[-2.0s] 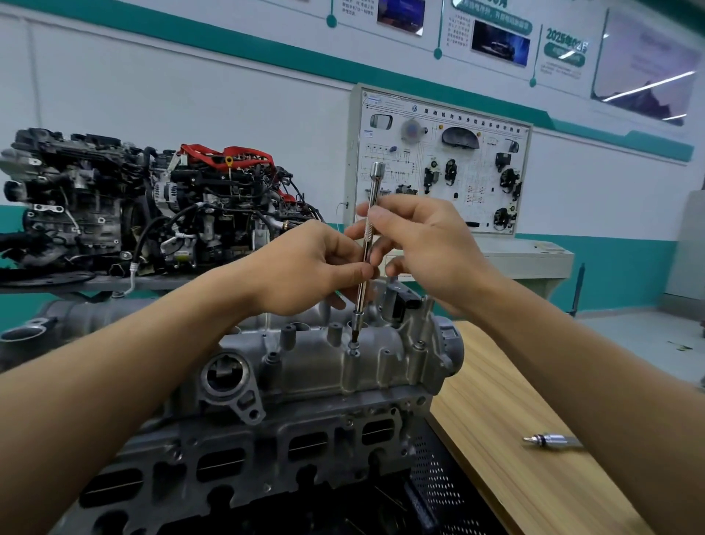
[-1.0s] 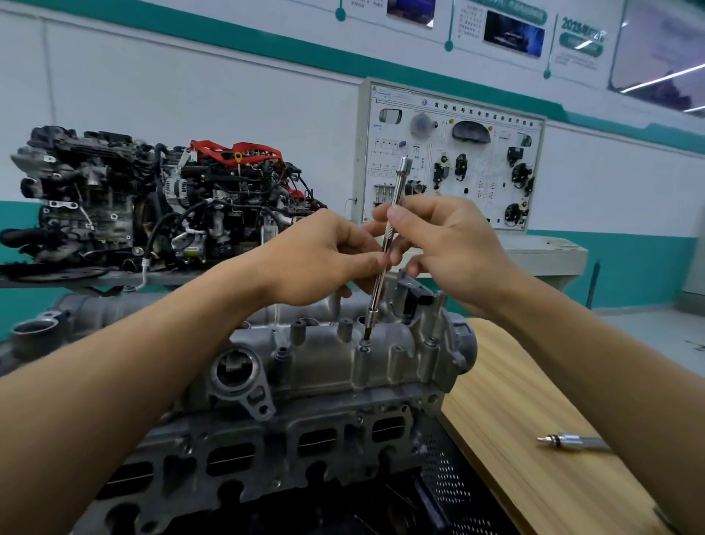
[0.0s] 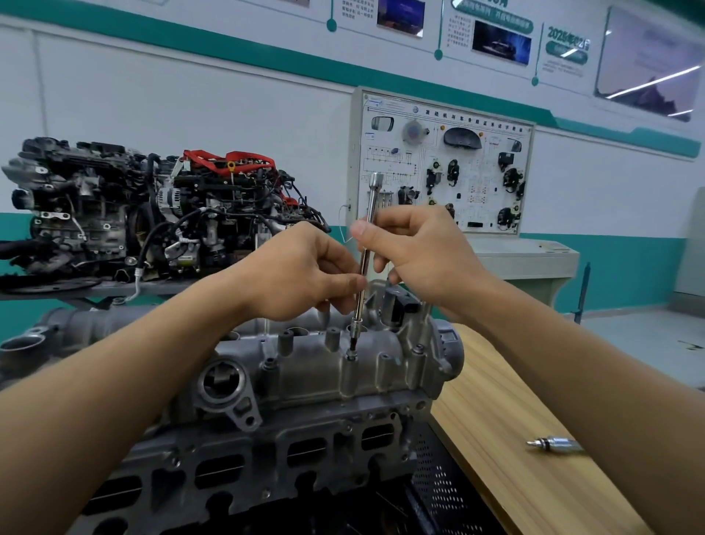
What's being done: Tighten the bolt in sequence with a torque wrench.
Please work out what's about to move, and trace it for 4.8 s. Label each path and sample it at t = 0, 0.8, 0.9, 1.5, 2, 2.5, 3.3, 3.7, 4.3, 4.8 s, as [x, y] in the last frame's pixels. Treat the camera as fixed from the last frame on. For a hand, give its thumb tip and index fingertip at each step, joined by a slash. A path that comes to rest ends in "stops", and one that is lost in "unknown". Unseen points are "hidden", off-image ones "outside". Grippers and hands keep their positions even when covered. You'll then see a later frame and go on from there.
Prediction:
chrome extension bar: [366, 248] [366, 251] [363, 250] [366, 250] [366, 252] [363, 252] [371, 254] [370, 249] [375, 236] [371, 253]
chrome bit socket: [355, 333] [356, 335] [356, 334] [357, 336] [356, 335] [353, 337] [357, 336] [361, 331] [364, 319] [360, 331]
left hand: [367, 281]/[358, 293] [386, 288]/[358, 307] [386, 289]/[356, 301] [386, 290]/[358, 304] [379, 291]/[371, 302] [364, 290]/[374, 297] [375, 285]/[351, 302] [374, 282]/[361, 296] [369, 276]/[373, 283] [374, 292]/[378, 294]
right hand: [350, 224]/[354, 239] [360, 226]/[356, 244] [352, 225]/[359, 241] [350, 229]/[366, 239] [359, 234]/[359, 240] [360, 234]/[350, 249] [355, 231]/[371, 248] [358, 217]/[371, 240] [371, 202]/[367, 224] [369, 223]/[358, 236]

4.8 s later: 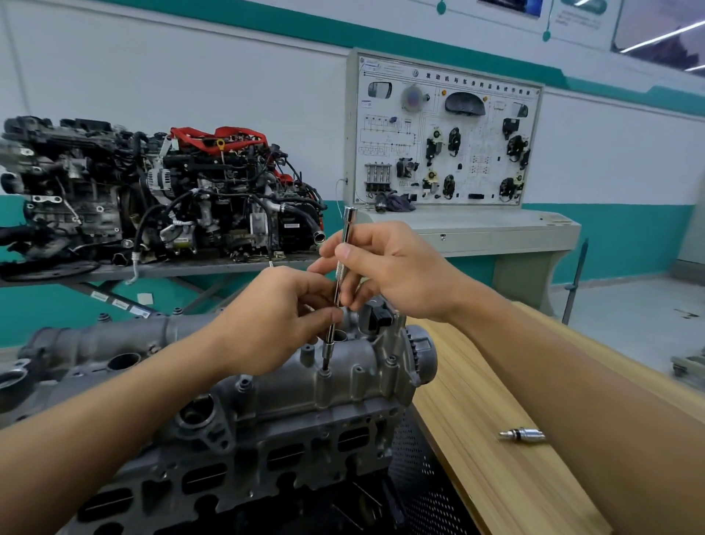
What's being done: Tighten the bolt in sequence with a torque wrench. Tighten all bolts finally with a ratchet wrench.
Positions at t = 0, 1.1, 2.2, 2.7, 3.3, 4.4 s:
chrome extension bar: [339, 277] [557, 409] [544, 363] [358, 238] [260, 218] [296, 226]
red-handled ratchet wrench: hidden outside outside [448, 170] [323, 157] [334, 167]
chrome bit socket: [327, 355] [543, 498] [518, 428] [378, 360] [210, 279] [297, 276]
left hand: [343, 313]/[345, 319] [570, 433]/[579, 415] [577, 294]/[542, 360] [372, 197]/[325, 276] [290, 148]/[262, 216] [304, 166]/[286, 194]
right hand: [337, 247]/[325, 261] [669, 396]/[666, 417] [651, 318]/[623, 259] [410, 210]/[380, 161] [323, 175]/[288, 147] [346, 154]/[361, 191]

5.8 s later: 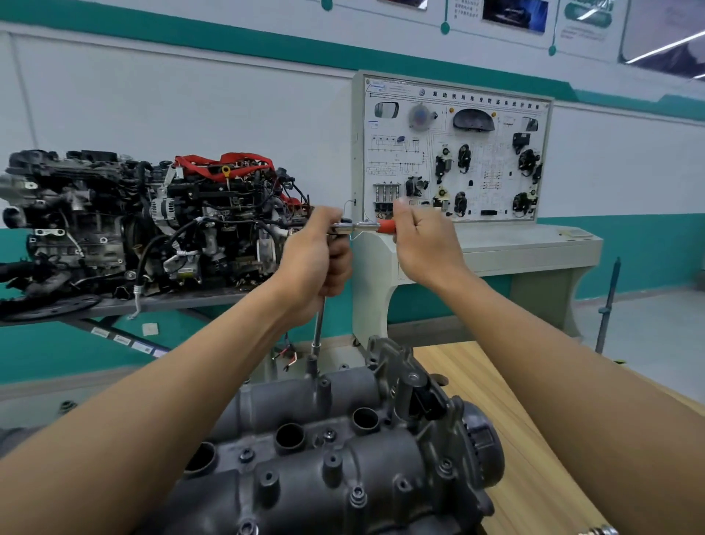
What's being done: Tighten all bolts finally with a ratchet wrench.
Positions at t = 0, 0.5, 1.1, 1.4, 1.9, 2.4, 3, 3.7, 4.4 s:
chrome extension bar: [323, 289] [314, 289] [313, 285] [316, 289] [311, 284] [206, 278] [254, 291] [240, 276] [224, 271]
red-handled ratchet wrench: [379, 226] [372, 234] [373, 220] [380, 231] [369, 219] [275, 204] [303, 205] [265, 178] [212, 157]
chrome bit socket: [314, 352] [311, 353] [311, 349] [312, 350] [311, 349] [309, 349] [308, 350] [286, 333] [278, 341]
left hand: [335, 214]/[320, 248] [321, 211]/[306, 247] [321, 207]/[308, 244] [325, 211]/[311, 246] [315, 198]/[303, 236] [205, 182]/[185, 226] [237, 200]/[228, 245] [200, 187]/[199, 234] [168, 186]/[168, 229]
right hand: [399, 194]/[394, 244] [396, 207]/[395, 262] [407, 192]/[402, 209] [321, 277]/[327, 273] [304, 318]/[320, 334] [323, 279]/[312, 263] [304, 347]/[313, 358] [286, 339]/[294, 341] [277, 342]/[298, 364]

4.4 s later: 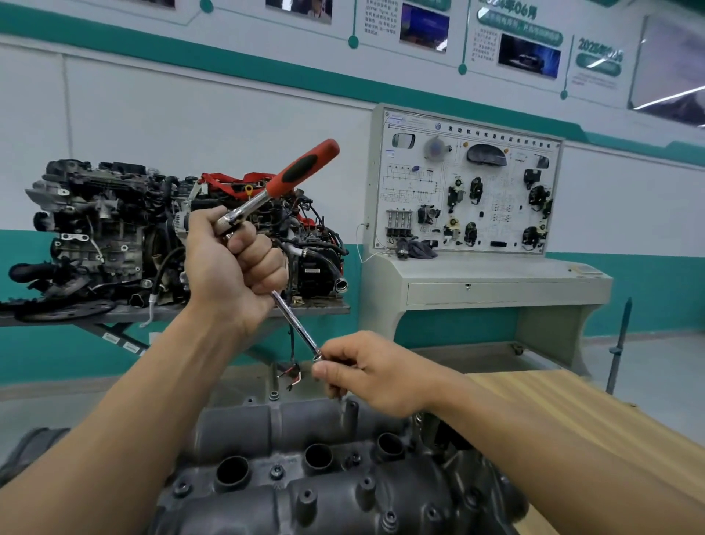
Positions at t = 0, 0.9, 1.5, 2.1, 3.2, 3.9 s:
chrome extension bar: [272, 292] [254, 298] [271, 300] [241, 289] [259, 303] [251, 307]
red-handled ratchet wrench: [273, 190] [280, 186] [320, 206] [251, 182] [288, 197] [251, 189]
chrome bit socket: [321, 362] [280, 380] [278, 380] [290, 367] [284, 377] [281, 384]
left hand: [230, 212]/[230, 252] [234, 198]/[213, 238] [266, 204]/[242, 242] [210, 200]/[192, 241] [237, 208]/[219, 248] [227, 214]/[211, 253]
right hand: [313, 363]/[332, 385] [272, 378]/[282, 411] [274, 376]/[279, 411] [281, 371]/[280, 392] [280, 379]/[285, 403] [277, 384]/[285, 416]

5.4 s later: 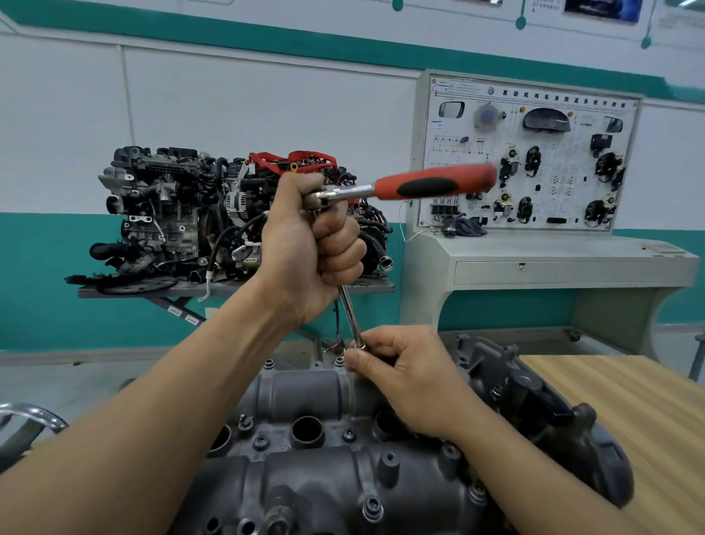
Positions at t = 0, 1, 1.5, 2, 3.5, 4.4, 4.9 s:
chrome extension bar: [340, 282] [339, 274] [342, 274] [344, 276] [269, 277] stops
red-handled ratchet wrench: [386, 189] [405, 205] [400, 211] [377, 220] [309, 215] [325, 206] [338, 209]
chrome bit socket: [360, 351] [339, 344] [341, 344] [341, 345] [264, 348] stops
left hand: [325, 182]/[307, 230] [344, 188]/[333, 231] [350, 186]/[342, 228] [351, 185]/[362, 212] [275, 181]/[271, 231] [265, 178]/[254, 223] [278, 182]/[259, 222]
right hand: [346, 349]/[351, 361] [445, 205]/[439, 205] [443, 199]/[451, 214] [380, 218]/[400, 223] [323, 222]/[337, 222] [381, 199]/[372, 201] [378, 216]/[387, 211]

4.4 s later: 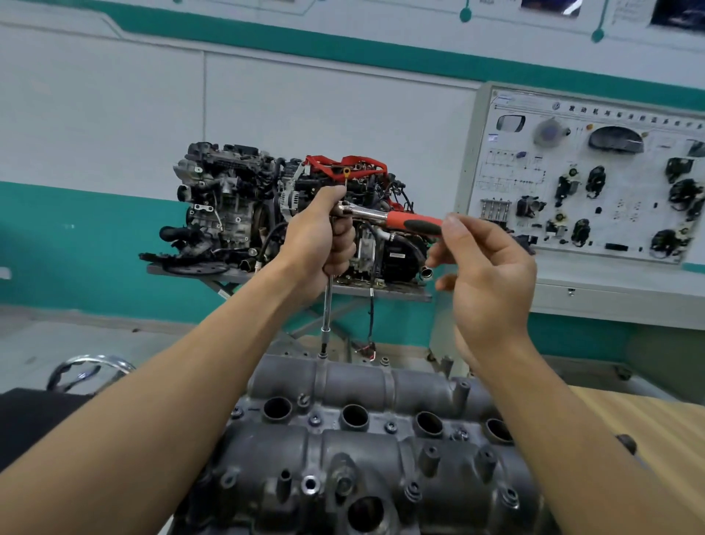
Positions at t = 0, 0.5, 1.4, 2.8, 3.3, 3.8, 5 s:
chrome extension bar: [329, 276] [333, 277] [327, 279] [269, 269] [261, 268] [223, 305] [198, 346]
red-handled ratchet wrench: [394, 221] [405, 225] [402, 222] [340, 222] [331, 212] [328, 224] [243, 272]
chrome bit socket: [325, 339] [325, 339] [322, 342] [255, 332] [252, 332] [203, 406] [166, 486]
left hand: [342, 191]/[331, 230] [353, 195]/[335, 229] [341, 195]/[329, 235] [290, 190]/[275, 220] [273, 185]/[260, 216] [256, 181]/[219, 236] [245, 203]/[204, 275]
right hand: [448, 221]/[440, 222] [443, 234]/[451, 231] [438, 227]/[438, 226] [370, 228]/[377, 235] [363, 215]/[366, 219] [384, 230]/[377, 239] unknown

